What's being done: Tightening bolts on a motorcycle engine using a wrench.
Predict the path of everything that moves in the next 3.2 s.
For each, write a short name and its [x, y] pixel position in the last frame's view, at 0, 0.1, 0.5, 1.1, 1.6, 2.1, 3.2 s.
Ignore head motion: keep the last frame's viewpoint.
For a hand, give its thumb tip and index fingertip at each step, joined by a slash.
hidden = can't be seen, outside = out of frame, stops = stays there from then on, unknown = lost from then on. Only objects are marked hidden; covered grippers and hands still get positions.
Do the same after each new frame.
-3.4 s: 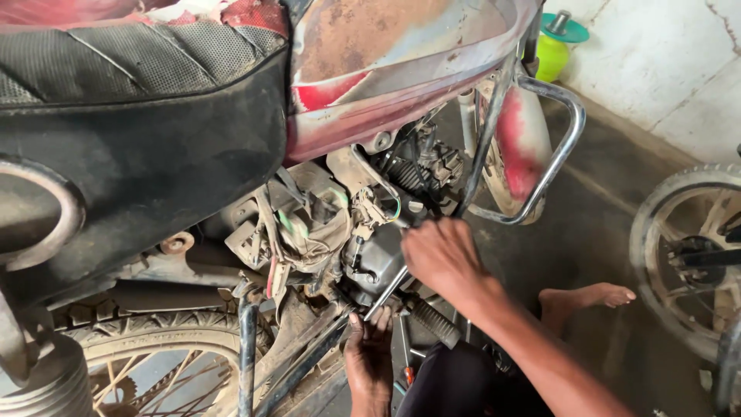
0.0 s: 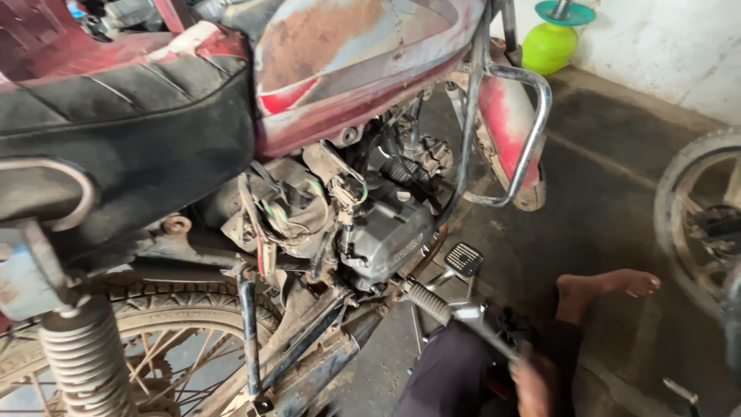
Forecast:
long steel wrench: [492, 339] [452, 333] [421, 311] [395, 280] [382, 283] [389, 274] [395, 263]
right hand: [519, 347]/[511, 372] [500, 328]/[498, 350] [464, 285]/[473, 305] [404, 238]/[430, 259] [395, 237]/[400, 243] [391, 229]/[398, 228] [401, 211]/[408, 218]

